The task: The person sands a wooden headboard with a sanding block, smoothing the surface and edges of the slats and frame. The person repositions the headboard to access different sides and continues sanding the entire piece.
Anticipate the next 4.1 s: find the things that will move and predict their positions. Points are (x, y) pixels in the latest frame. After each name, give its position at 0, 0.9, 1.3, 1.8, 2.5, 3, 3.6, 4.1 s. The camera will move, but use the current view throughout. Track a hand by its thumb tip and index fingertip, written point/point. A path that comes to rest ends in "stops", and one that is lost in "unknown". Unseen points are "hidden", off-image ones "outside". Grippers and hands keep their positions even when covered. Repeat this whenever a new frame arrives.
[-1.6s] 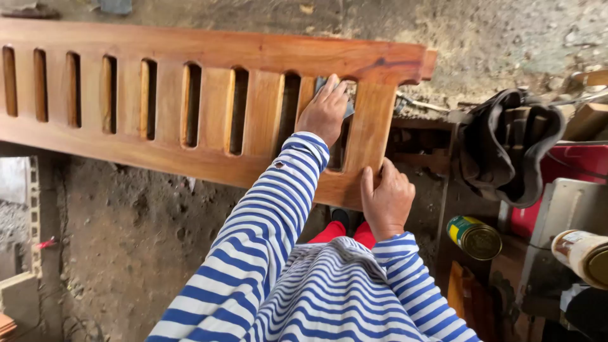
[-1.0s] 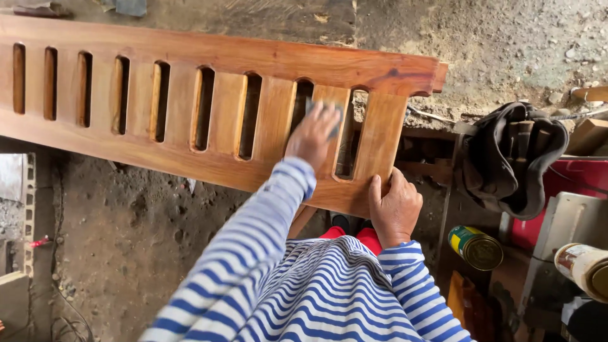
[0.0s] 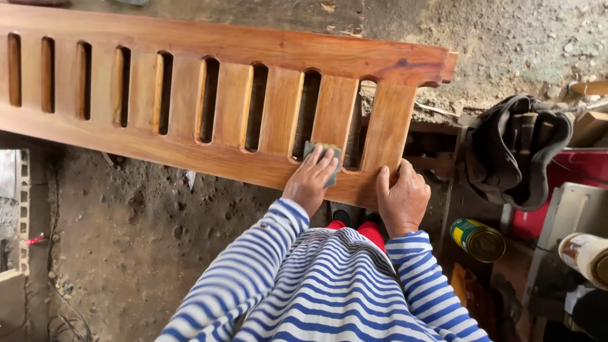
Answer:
gray sanding block: (322, 162) (338, 109) (316, 171) (320, 125) (319, 124) (328, 93) (343, 110) (323, 165)
left hand: (329, 183)/(336, 158) (347, 129)/(354, 105) (319, 193)/(329, 168) (327, 148)/(332, 120) (328, 141)/(328, 116) (338, 110)/(333, 85) (351, 131)/(356, 108) (328, 190)/(334, 164)

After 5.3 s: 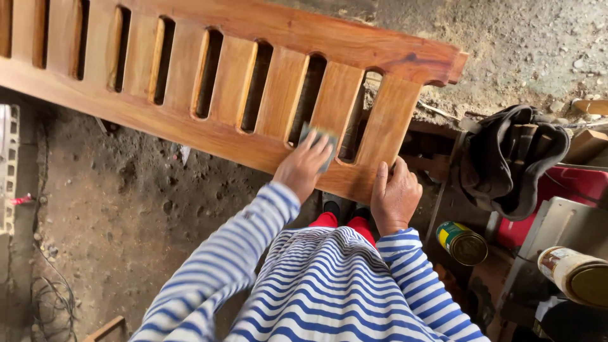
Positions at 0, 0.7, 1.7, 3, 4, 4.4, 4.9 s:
gray sanding block: (317, 146) (330, 141) (320, 150) (311, 152) (275, 156) (305, 180) (360, 184)
left hand: (317, 174)/(329, 146) (326, 157)/(343, 140) (329, 164)/(334, 147) (313, 180)/(324, 151) (276, 172)/(276, 160) (313, 204)/(318, 184) (383, 212)/(372, 178)
right hand: (382, 164)/(392, 160) (380, 166)/(391, 160) (379, 167)/(391, 160) (379, 166)/(394, 161) (401, 167)/(401, 157) (442, 198)/(429, 191) (378, 190)/(382, 180)

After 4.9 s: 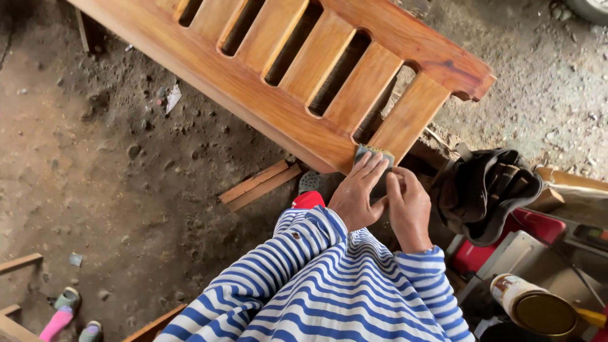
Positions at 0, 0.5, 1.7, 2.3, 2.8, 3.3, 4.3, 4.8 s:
gray sanding block: (372, 165) (361, 166) hidden (365, 189) (328, 142) (333, 146) (343, 154) (374, 187)
left hand: (385, 198)/(386, 162) (303, 162)/(308, 143) (310, 207)/(313, 198) (310, 225)/(312, 220) (289, 232)/(291, 225) (296, 222)/(297, 215) (287, 224)/(289, 216) (294, 226)/(295, 219)
right hand: (389, 174)/(393, 168) (348, 161)/(367, 135) (345, 177)/(349, 176) (340, 158)/(336, 162) (298, 114)/(294, 119) (363, 185)/(361, 191) (320, 120)/(317, 127) (352, 156)/(350, 165)

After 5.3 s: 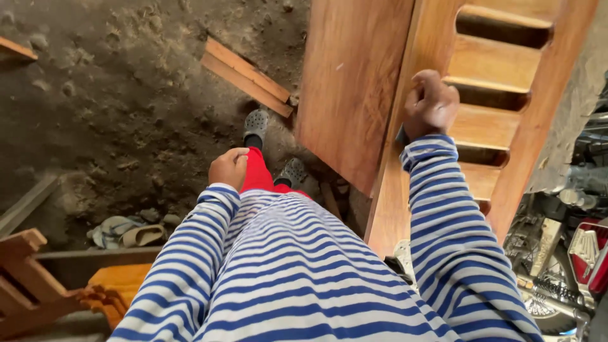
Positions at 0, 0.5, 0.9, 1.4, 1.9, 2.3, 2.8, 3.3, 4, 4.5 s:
gray sanding block: (407, 130) (374, 238) (412, 102) (392, 188) (387, 194) (425, 78) (386, 202) (395, 177) (406, 144) (383, 222)
left hand: (243, 156)/(246, 149) (263, 149)/(268, 143) (227, 142)/(231, 135) (244, 158)/(248, 152) (263, 136)/(268, 132) (224, 134)/(229, 127) (246, 152)/(249, 145) (263, 134)/(266, 128) (248, 141)/(254, 135) (264, 128)/(267, 122)
right hand: (421, 84)/(416, 83) (381, 196)/(382, 196) (437, 52)/(430, 49) (416, 137)/(411, 140) (408, 153)/(401, 152) (459, 22)/(446, 23) (417, 169)/(396, 169) (417, 134)/(411, 130) (433, 98)/(424, 97) (401, 184)/(397, 181)

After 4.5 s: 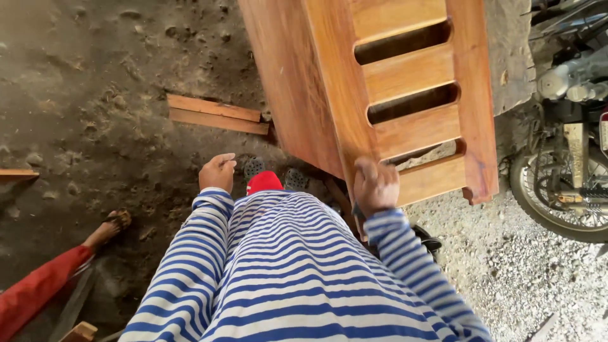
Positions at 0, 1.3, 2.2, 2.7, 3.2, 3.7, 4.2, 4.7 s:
gray sanding block: (362, 208) (337, 93) (350, 202) (332, 92) outside (352, 183) (314, 21) hidden
left hand: (231, 163)/(233, 156) (201, 160)/(205, 154) (214, 186)/(217, 180) (201, 186)/(205, 178) (194, 220)/(197, 211) (212, 192)/(215, 186) (188, 157)/(193, 152) (175, 171)/(180, 165)
right hand: (365, 165)/(359, 164) (342, 49)/(329, 40) (352, 158)/(350, 162) (332, 32)/(322, 44) outside (351, 137)/(346, 142) outside unknown

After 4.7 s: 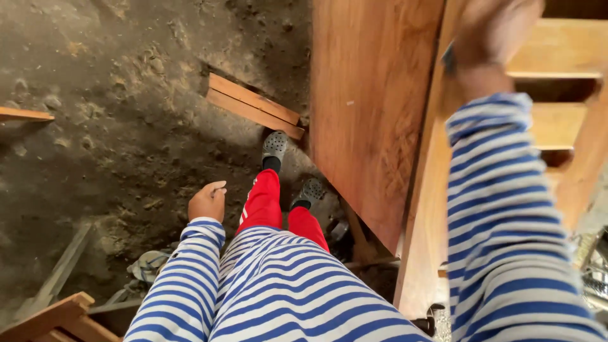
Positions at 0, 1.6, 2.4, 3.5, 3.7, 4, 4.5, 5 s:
gray sanding block: hidden hidden (413, 226) (441, 89) (447, 62) (424, 225) (406, 311) (435, 133)
left hand: (219, 193)/(224, 185) (215, 187)/(220, 180) (233, 192)/(238, 186) (208, 163)/(214, 157) (208, 175)/(215, 168) (235, 196)/(242, 189) (243, 191)/(250, 186) (212, 183)/(217, 178)

